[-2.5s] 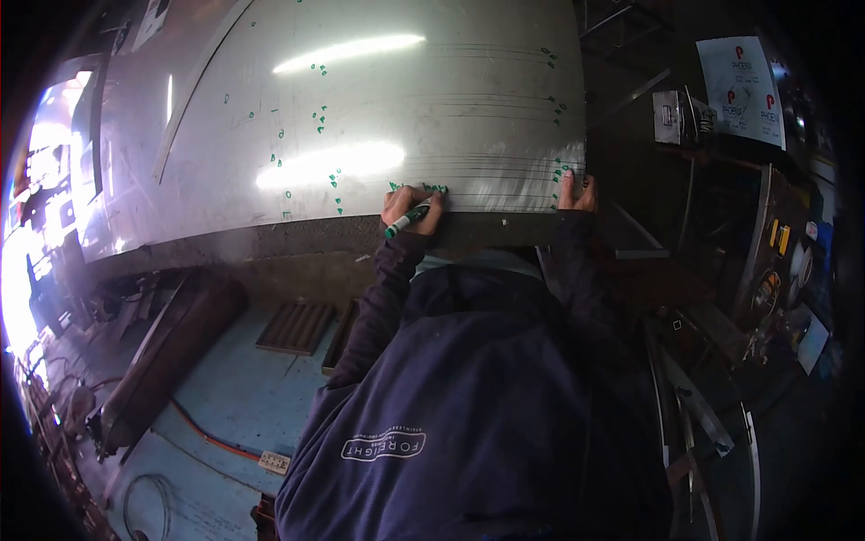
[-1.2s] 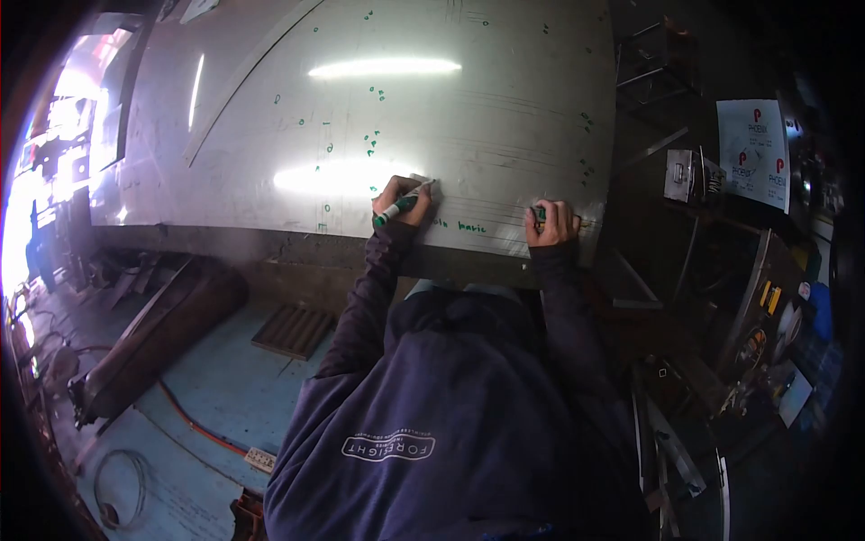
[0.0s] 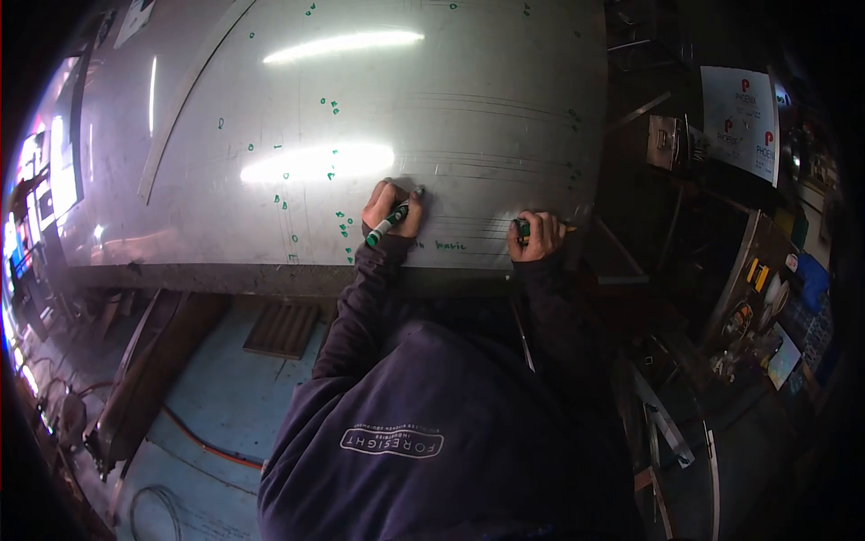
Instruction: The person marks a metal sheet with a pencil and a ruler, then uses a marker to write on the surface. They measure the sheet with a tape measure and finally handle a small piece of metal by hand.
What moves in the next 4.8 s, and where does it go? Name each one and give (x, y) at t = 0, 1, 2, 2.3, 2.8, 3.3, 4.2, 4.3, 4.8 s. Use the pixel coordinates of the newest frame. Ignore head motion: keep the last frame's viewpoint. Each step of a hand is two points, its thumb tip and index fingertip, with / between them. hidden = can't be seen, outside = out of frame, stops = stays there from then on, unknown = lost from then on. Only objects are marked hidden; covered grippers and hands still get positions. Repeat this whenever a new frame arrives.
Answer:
green and white marker: (389, 222) (397, 219) (337, 226) (327, 217) (333, 213) (337, 208) (345, 202) (344, 204) (388, 206)
left hand: (413, 192)/(401, 200) (423, 198)/(411, 203) (361, 198)/(352, 205) (352, 196)/(341, 203) (357, 194)/(345, 202) (364, 194)/(352, 202) (378, 193)/(366, 202) (380, 192)/(368, 200) (425, 200)/(411, 201)

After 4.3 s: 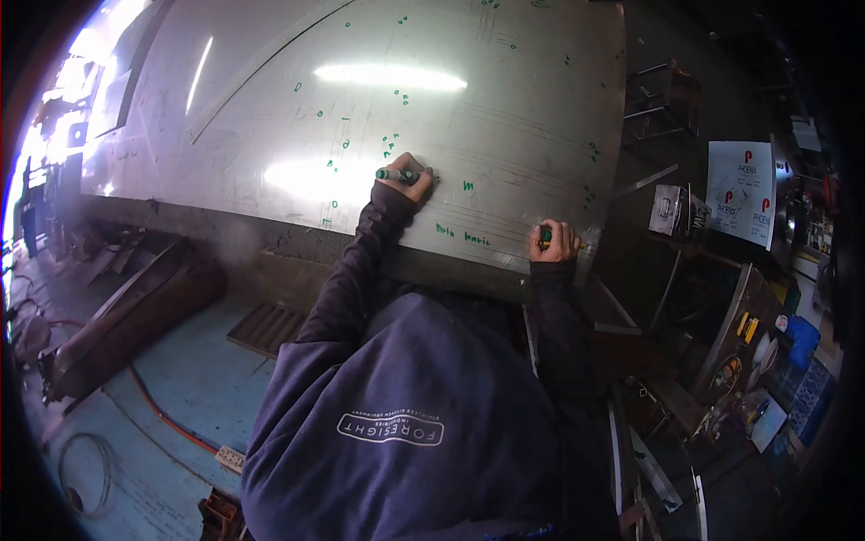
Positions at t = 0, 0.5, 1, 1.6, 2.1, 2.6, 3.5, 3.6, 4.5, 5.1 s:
green and white marker: (397, 176) (436, 184) (455, 182) (465, 182) (400, 126) (428, 114) (434, 116) (437, 115) (444, 114) (453, 113)
left hand: (431, 173)/(419, 178) (470, 185)/(457, 185) (481, 189)/(468, 186) (495, 191)/(480, 188) (438, 120)/(427, 126) (458, 118)/(444, 123) (464, 116)/(450, 122) (468, 114)/(454, 121) (473, 117)/(459, 123) (481, 120)/(467, 124)

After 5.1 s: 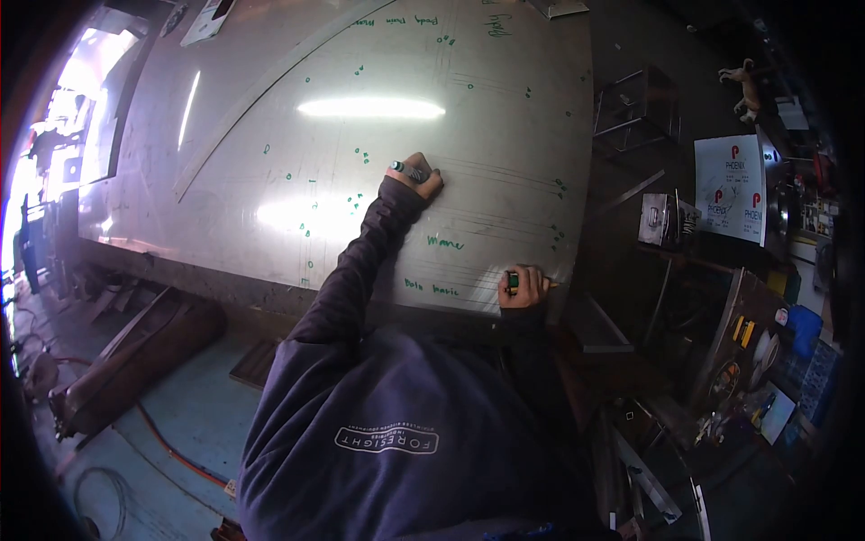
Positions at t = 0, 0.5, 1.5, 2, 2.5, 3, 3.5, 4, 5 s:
green and white marker: (409, 170) (435, 172) (454, 167) (461, 168) (465, 169) (432, 184) (348, 312) (382, 319) (494, 371)
green marker cap: (512, 281) (513, 282) (512, 281) (513, 282) (513, 282) (513, 282) (510, 284) (513, 313) (517, 391)
yellow pencil: (550, 284) (550, 284) (552, 284) (552, 285) (552, 286) (552, 288) (550, 294) (531, 336) (544, 415)
left hand: (438, 175)/(424, 180) (463, 176)/(450, 178) (481, 181)/(466, 181) (488, 182)/(473, 182) (495, 184)/(479, 180) (463, 175)/(461, 171) (347, 290)/(340, 280) (407, 303)/(416, 309) (528, 380)/(512, 385)
right hand: (509, 276)/(515, 270) (511, 276)/(516, 271) (509, 277)/(517, 269) (511, 276)/(517, 272) (511, 275)/(518, 272) (509, 278)/(517, 272) (507, 279)/(516, 275) (512, 321)/(517, 318) (529, 399)/(519, 392)

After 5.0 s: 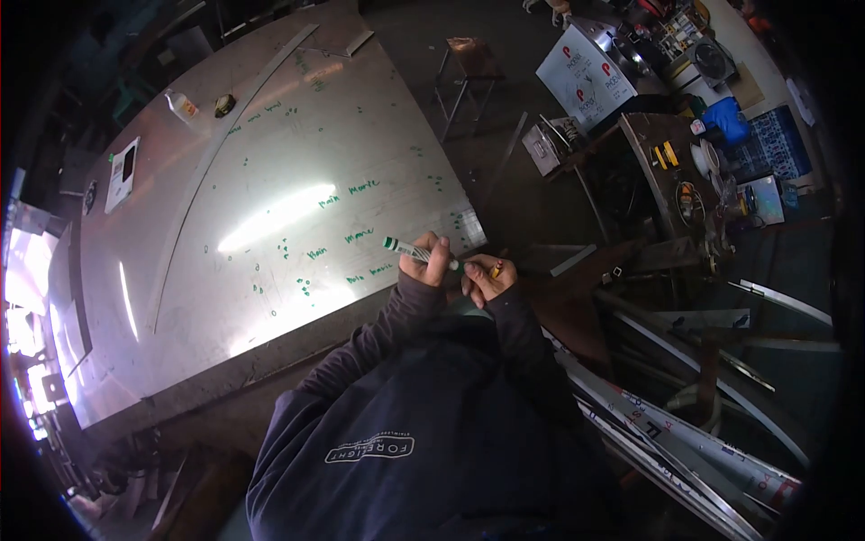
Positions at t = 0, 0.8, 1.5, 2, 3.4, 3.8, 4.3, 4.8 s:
green and white marker: (416, 252) (385, 219) (392, 219) (385, 226) (328, 95) (337, 64) stops
green marker cap: (456, 265) (372, 189) (379, 212) hidden (323, 86) (322, 52) stops
yellow pencil: (495, 270) (453, 116) (411, 129) (415, 117) (453, 35) (367, 31) (368, 100) (399, 78)
left hand: (444, 238)/(442, 258) (397, 182)/(387, 173) (406, 217)/(387, 200) (404, 213)/(374, 200) (343, 73)/(330, 76) (340, 45)/(334, 52) (355, 99)/(354, 102) (382, 75)/(381, 82)
right hand: (467, 262)/(462, 270) (462, 90)/(445, 87) (421, 108)/(409, 121) (421, 119)/(413, 118) (453, 41)/(449, 37) (376, 33)/(374, 27) (279, 84)/(266, 86) (234, 115)/(212, 121)

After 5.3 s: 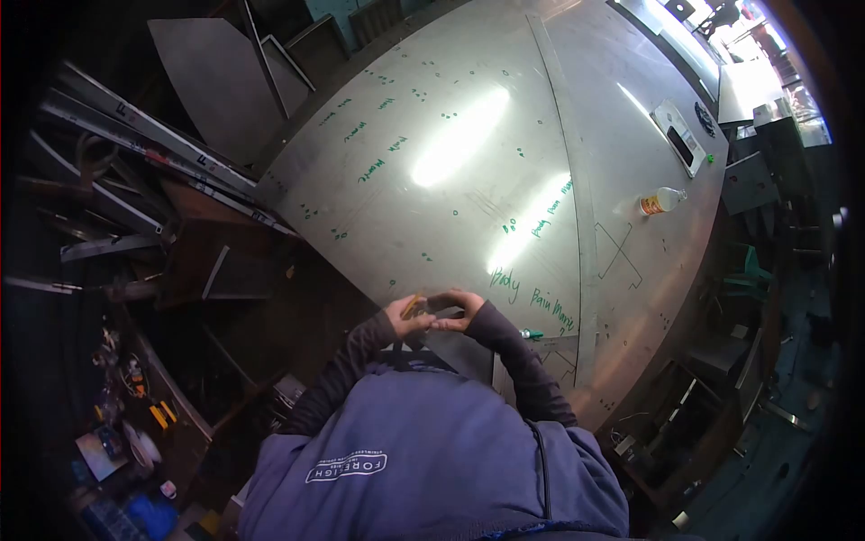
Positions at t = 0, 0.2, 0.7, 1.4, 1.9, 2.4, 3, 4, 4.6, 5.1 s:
black and yellow tape measure: (426, 316) (414, 325) (329, 378) (330, 340) (329, 338) (331, 338) (333, 338) (489, 357) (458, 430) (476, 461)
left hand: (430, 314)/(430, 302) (417, 317)/(415, 307) (340, 369)/(341, 372) (342, 331)/(342, 339) (341, 326)/(340, 334) (340, 325)/(341, 334) (344, 324)/(343, 334) (506, 349)/(507, 348) (481, 421)/(482, 418) (501, 452)/(499, 449)
right hand: (433, 323)/(434, 294) (417, 327)/(413, 306) (526, 167)/(536, 162) (467, 197)/(472, 167) (468, 197)/(471, 168) (469, 197)/(470, 168) (468, 195)/(470, 168) (507, 345)/(508, 323) (469, 420)/(470, 406) (482, 451)/(480, 442)

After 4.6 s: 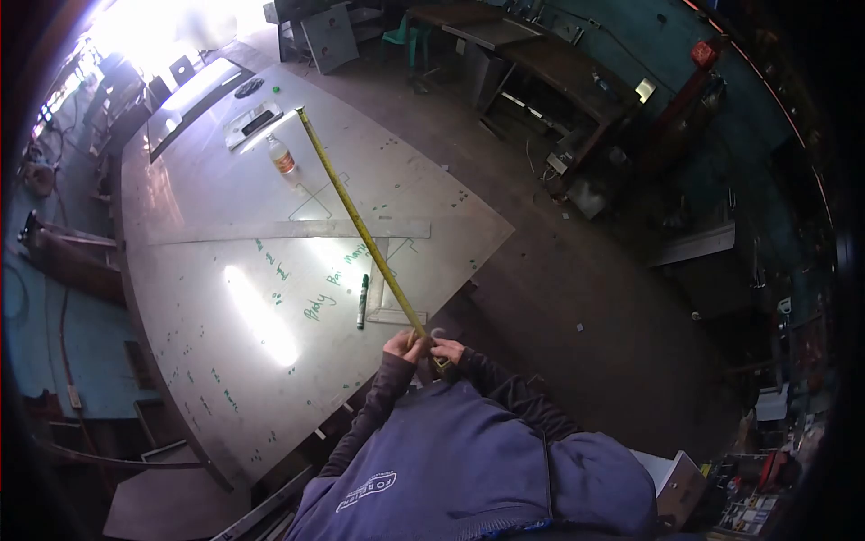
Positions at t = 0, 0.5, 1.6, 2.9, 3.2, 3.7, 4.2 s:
yellow pencil: hidden hidden hidden (475, 198) (457, 182) (373, 120) (356, 91)
black and yellow tape measure: (438, 360) (491, 338) (593, 201) (437, 74) (389, 82) (331, 117) (336, 107)
left hand: (421, 338)/(422, 336) (474, 314)/(474, 315) (484, 225)/(460, 237) (479, 190)/(481, 202) (452, 178)/(457, 182) (372, 113)/(376, 117) (349, 83)/(354, 91)
right hand: (430, 347)/(420, 345) (482, 332)/(475, 333) (584, 193)/(582, 202) (431, 76)/(433, 79) (386, 84)/(387, 87) (341, 117)/(332, 123) (337, 109)/(330, 115)

